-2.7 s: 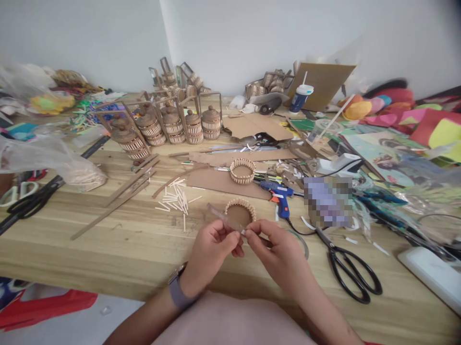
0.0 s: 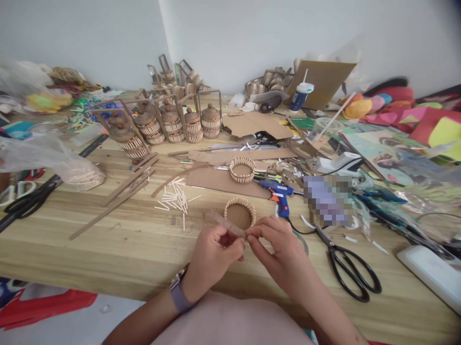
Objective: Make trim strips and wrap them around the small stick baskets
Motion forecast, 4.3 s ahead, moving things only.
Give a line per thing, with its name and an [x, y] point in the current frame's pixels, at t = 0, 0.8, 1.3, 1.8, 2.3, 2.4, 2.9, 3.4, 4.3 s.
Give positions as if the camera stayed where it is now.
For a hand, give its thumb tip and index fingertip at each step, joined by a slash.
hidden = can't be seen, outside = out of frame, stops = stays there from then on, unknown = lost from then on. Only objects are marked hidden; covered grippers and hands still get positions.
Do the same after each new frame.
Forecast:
left hand: [241, 243]/[241, 247] [239, 236]/[236, 240] [226, 225]/[223, 230] [217, 220]/[217, 224] [240, 234]/[234, 239] [237, 233]/[232, 241] [233, 229]/[230, 240] [233, 236]/[235, 248] [235, 239]/[235, 248]
right hand: [251, 233]/[248, 244] [264, 226]/[262, 237] [338, 220]/[330, 219] [254, 227]/[249, 229] [247, 229]/[245, 240] [246, 230]/[245, 242] [245, 229]/[241, 233] [245, 230]/[244, 236] [249, 232]/[245, 241]

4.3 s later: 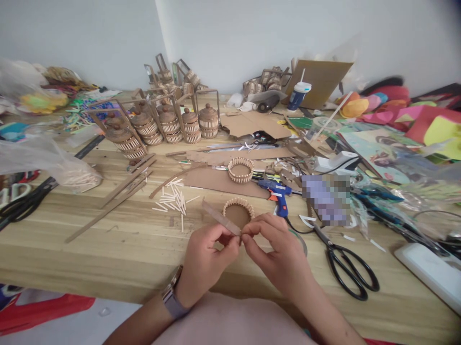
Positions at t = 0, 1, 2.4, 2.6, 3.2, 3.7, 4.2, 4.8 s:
brown cardboard trim strip: [226, 222] [220, 221] [218, 218] [220, 219] [220, 219] [216, 221] [213, 222] [236, 204]
left hand: [234, 240]/[234, 250] [211, 219]/[214, 225] [230, 233]/[230, 243] [229, 234]/[231, 246] [231, 234]/[231, 241] [223, 226]/[223, 235] [215, 225]/[217, 231] [240, 267]/[236, 270]
right hand: [248, 233]/[244, 242] [245, 226]/[245, 236] [240, 227]/[237, 233] [240, 228]/[240, 238] [242, 229]/[237, 235] [259, 218]/[257, 227] [363, 229]/[352, 222] [273, 225]/[269, 224]

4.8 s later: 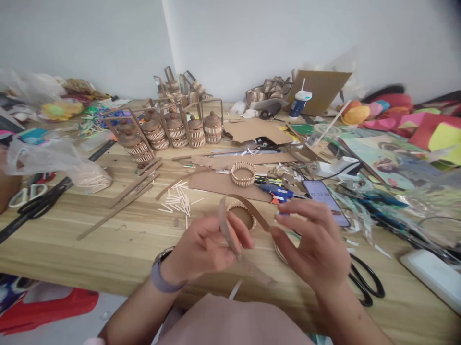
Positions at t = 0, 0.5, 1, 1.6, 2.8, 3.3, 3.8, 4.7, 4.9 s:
brown cardboard trim strip: [238, 203] [296, 289] [282, 255] [274, 235] [259, 243] [258, 244] [258, 247] [258, 251] [259, 253]
small round stick basket: [241, 216] [241, 216] [240, 218] [242, 230] [249, 255] [249, 258] [250, 262] [244, 259] [244, 260]
left hand: [242, 259]/[238, 262] [269, 270]/[269, 272] [239, 233]/[237, 236] [249, 228]/[242, 232] [259, 227]/[250, 248] [265, 240]/[255, 257] [265, 251]/[256, 261] [252, 254]/[244, 261] [252, 256]/[242, 263]
right hand: [273, 224]/[268, 222] [305, 278]/[292, 280] unknown

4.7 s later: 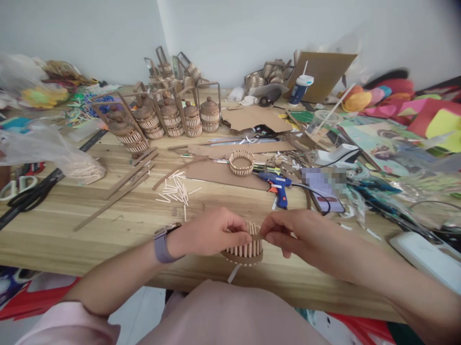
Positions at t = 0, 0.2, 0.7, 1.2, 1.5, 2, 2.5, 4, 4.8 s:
small round stick basket: [243, 244] [243, 246] [246, 248] [248, 249] [242, 246] [243, 252] [247, 241] [249, 230] [247, 228]
left hand: [251, 239]/[242, 247] [251, 241]/[241, 248] [253, 244]/[243, 251] [258, 250]/[254, 251] [248, 241]/[248, 245] [251, 250]/[251, 252] [259, 258]/[251, 266] [248, 242]/[247, 249] [245, 241]/[242, 252]
right hand: [271, 233]/[266, 245] [270, 237]/[261, 238] [272, 236]/[271, 254] [266, 243]/[265, 256] [268, 239]/[257, 232] [265, 239]/[255, 251] [258, 243]/[255, 252] [270, 234]/[274, 233] [271, 232]/[276, 240]

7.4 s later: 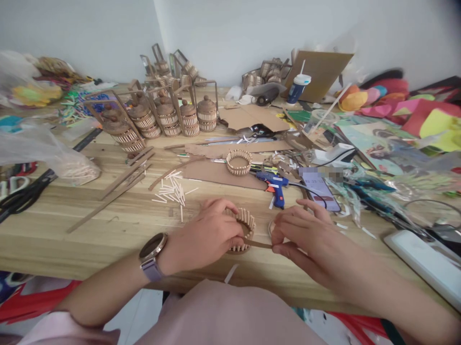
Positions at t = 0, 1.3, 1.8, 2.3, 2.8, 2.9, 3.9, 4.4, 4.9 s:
brown cardboard trim strip: [259, 244] [274, 232] [260, 235] [251, 241] [252, 218] [252, 219] [249, 216] stops
small round stick basket: [239, 229] [244, 204] [250, 213] [249, 236] [235, 207] [234, 207] [231, 204] stops
left hand: [244, 241]/[236, 248] [232, 239]/[242, 233] [235, 233]/[245, 238] [248, 257]/[242, 248] [239, 220]/[235, 223] [239, 219]/[235, 223] [240, 219]/[234, 221] [245, 223]/[233, 218] [247, 215]/[241, 218]
right hand: [277, 238]/[282, 252] [298, 238]/[294, 226] [271, 229]/[267, 240] [254, 240]/[255, 243] [258, 218]/[258, 223] [259, 220]/[258, 225] [257, 214]/[258, 218] [255, 209]/[252, 212] [256, 213]/[251, 214]

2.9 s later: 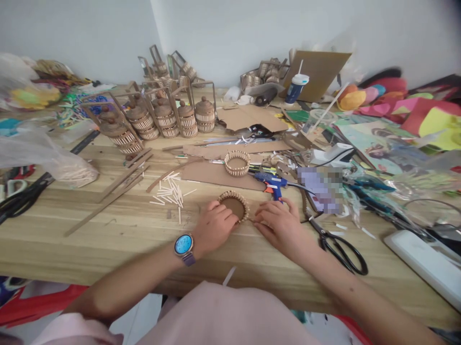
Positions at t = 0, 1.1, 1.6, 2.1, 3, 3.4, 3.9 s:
small round stick basket: [233, 208] [230, 206] [229, 207] [229, 207] [229, 213] [228, 212] [225, 214]
left hand: [238, 221]/[234, 225] [238, 221]/[232, 223] [244, 224]/[232, 219] [246, 217]/[240, 220] [249, 231]/[233, 225] [246, 220]/[239, 225] [234, 233]/[228, 239]
right hand: [257, 221]/[256, 226] [255, 215]/[257, 219] [254, 210]/[251, 214] [255, 214]/[249, 215] [256, 216]/[256, 219] [252, 212]/[253, 216] [250, 220]/[250, 217]

